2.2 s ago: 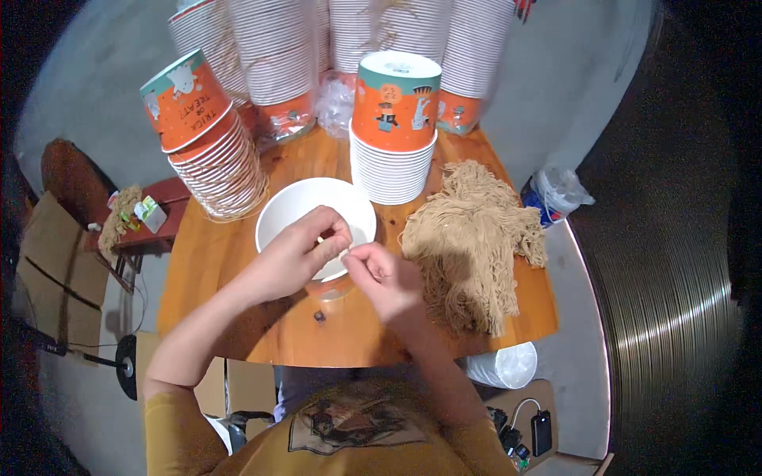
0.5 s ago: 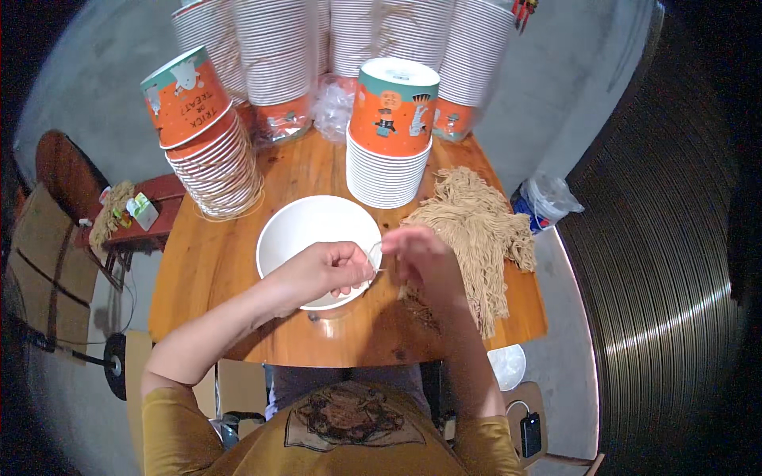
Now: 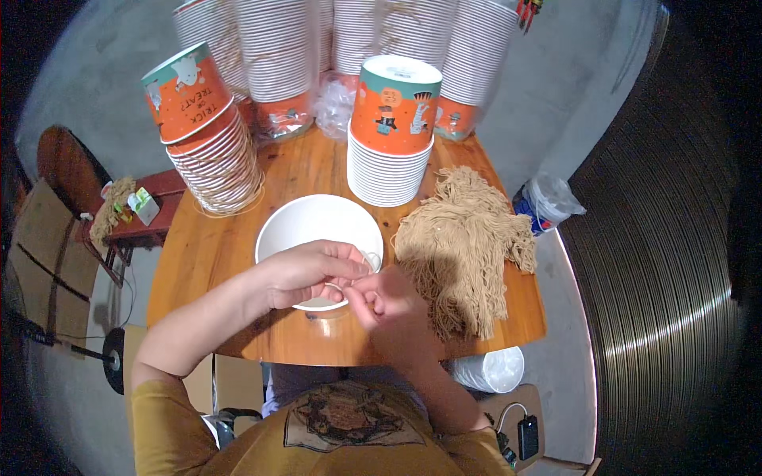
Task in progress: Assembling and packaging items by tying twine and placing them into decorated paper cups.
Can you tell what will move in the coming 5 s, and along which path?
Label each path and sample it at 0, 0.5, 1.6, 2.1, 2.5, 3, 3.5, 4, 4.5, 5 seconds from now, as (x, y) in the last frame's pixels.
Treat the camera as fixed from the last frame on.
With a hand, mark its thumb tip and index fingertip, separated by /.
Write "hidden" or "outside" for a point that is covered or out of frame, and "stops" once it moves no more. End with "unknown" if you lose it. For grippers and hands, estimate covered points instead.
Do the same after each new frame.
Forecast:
piece of tan twine: (362, 269) (380, 263) (363, 278) (362, 265) (363, 263) (373, 273) (372, 269) (380, 268) (381, 263) (356, 275)
left hand: (362, 272)/(366, 272) (356, 282)/(364, 264) (344, 268)/(354, 250) (354, 267)/(353, 250) (359, 265)/(353, 251) (363, 271)/(363, 273) (369, 269)/(370, 271) (374, 270)/(367, 274) (374, 270)/(369, 275) (373, 265)/(375, 265)
right hand: (355, 290)/(365, 288) (412, 255)/(408, 249) (384, 280)/(386, 274) (372, 272)/(378, 262) (384, 274)/(385, 267) (384, 274)/(386, 269) (373, 286)/(381, 286) (388, 259)/(390, 259) (379, 281)/(388, 275) (368, 284)/(371, 279)

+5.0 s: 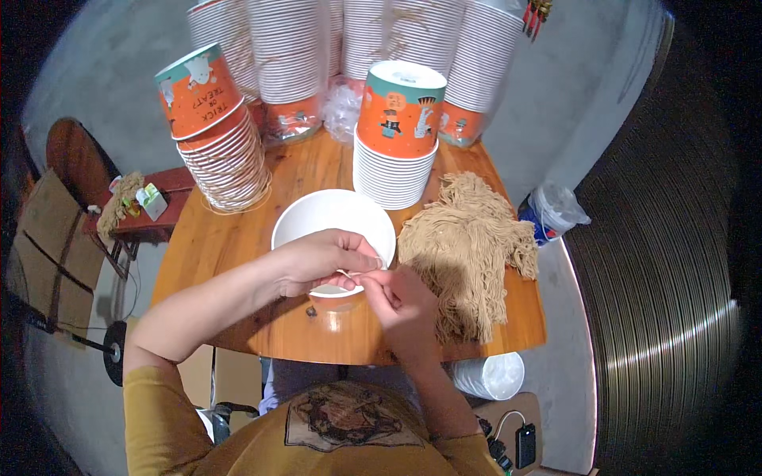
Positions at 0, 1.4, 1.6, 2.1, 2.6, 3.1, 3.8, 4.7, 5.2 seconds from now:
piece of tan twine: (357, 274) (370, 266) (373, 266) (369, 268) (370, 270) (376, 269) (377, 269) (387, 273) (379, 272)
left hand: (374, 264)/(377, 265) (366, 275)/(378, 252) (367, 274)/(379, 254) (361, 271)/(363, 263) (363, 267)/(359, 262) (369, 271)/(379, 249) (374, 272)/(379, 243) (373, 272)/(378, 250) (368, 273)/(374, 255)
right hand: (369, 282)/(372, 277) (378, 273)/(387, 270) (379, 274)/(387, 268) (378, 271)/(382, 270) (375, 273)/(380, 272) (380, 274)/(383, 273) (387, 276)/(388, 264) (386, 281)/(393, 272) (387, 276)/(393, 276)

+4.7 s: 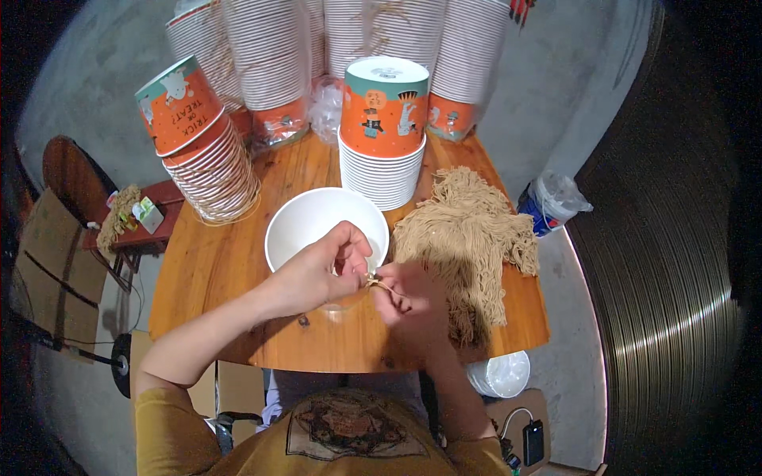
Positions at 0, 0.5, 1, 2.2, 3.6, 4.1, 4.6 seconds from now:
orange Halloween paper cup with white interior: (325, 239) (327, 238) (328, 235) (328, 235) (342, 253) (342, 250) (337, 247)
piece of tan twine: (374, 281) (366, 280) (363, 279) (358, 280) (339, 267) (335, 254) (335, 254)
left hand: (359, 280)/(363, 257) (354, 282)/(360, 262) (348, 272)/(345, 270) (351, 269)/(345, 260) (316, 292)/(315, 287) (329, 264)/(321, 266) (316, 294)/(316, 278)
right hand: (375, 288)/(382, 279) (375, 283)/(381, 283) (376, 289)/(379, 284) (363, 288)/(373, 284) (356, 248)/(361, 245) (347, 245)/(351, 243) (355, 223)/(359, 224)

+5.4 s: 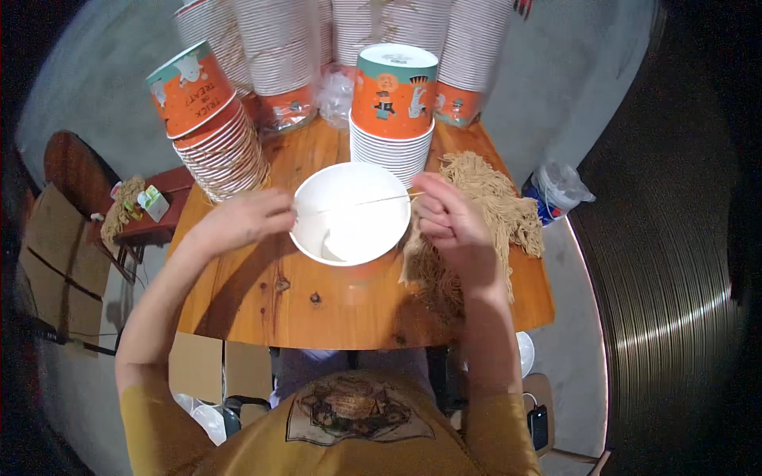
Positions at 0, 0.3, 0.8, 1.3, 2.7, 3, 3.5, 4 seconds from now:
orange Halloween paper cup with white interior: (352, 220) (326, 231) (341, 224) (356, 228) (330, 258) (340, 255) stops
piece of tan twine: (361, 203) (366, 206) (361, 187) (362, 243) (351, 233) (385, 244) (375, 265) (370, 267)
left hand: (279, 226)/(283, 220) (276, 204)/(283, 196) (376, 235)/(378, 216) (353, 229)/(356, 238) (324, 257)/(334, 243) (336, 268)/(349, 256) (340, 276)/(357, 247) (343, 282)/(364, 248)
right hand: (424, 186)/(413, 187) (447, 191)/(436, 189) (422, 164)/(408, 150) (429, 215)/(427, 203) (369, 257)/(371, 250) (363, 281)/(368, 277) (383, 276)/(388, 283) (379, 278)/(386, 285)

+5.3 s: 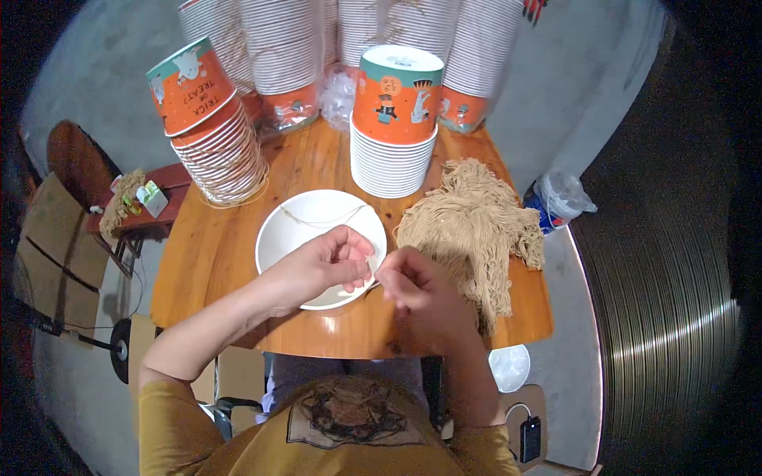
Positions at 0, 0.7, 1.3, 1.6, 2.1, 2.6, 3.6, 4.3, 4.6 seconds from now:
orange Halloween paper cup with white interior: (320, 245) (322, 242) (324, 241) (325, 242) (327, 242) (330, 244) (330, 242) (332, 240) (336, 238)
piece of tan twine: (354, 215) (368, 233) (388, 250) (389, 257) (392, 253) (395, 253) (388, 265) stops
left hand: (366, 269)/(370, 261) (374, 272)/(376, 279) (379, 274)/(378, 280) (376, 272)/(376, 279) (379, 273)/(379, 282) (391, 280)/(384, 282) (377, 271)/(380, 260) (377, 270)/(385, 253) (379, 271)/(392, 247)
right hand: (381, 275)/(382, 277) (400, 249)/(397, 245) (396, 274)/(401, 266) (406, 277)/(408, 267) (400, 276)/(404, 269) (403, 275)/(408, 268) (396, 285)/(394, 276) (388, 273)/(395, 271) (388, 272)/(395, 269)

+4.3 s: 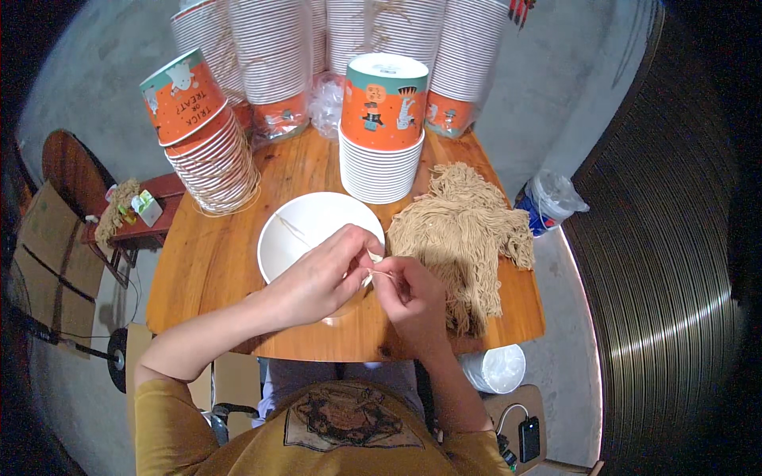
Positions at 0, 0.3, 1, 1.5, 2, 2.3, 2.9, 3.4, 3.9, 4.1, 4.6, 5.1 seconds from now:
orange Halloween paper cup with white interior: (320, 245) (323, 242) (328, 241) (327, 241) (329, 241) (329, 242) (332, 239) stops
left hand: (364, 274)/(372, 256) (366, 274)/(378, 250) (367, 271)/(361, 264) (363, 273)/(360, 264) (369, 269)/(369, 241) (373, 263)/(368, 237) (374, 269)/(374, 242) (366, 267)/(364, 261) (359, 270)/(360, 267) (360, 266)/(359, 260) stops

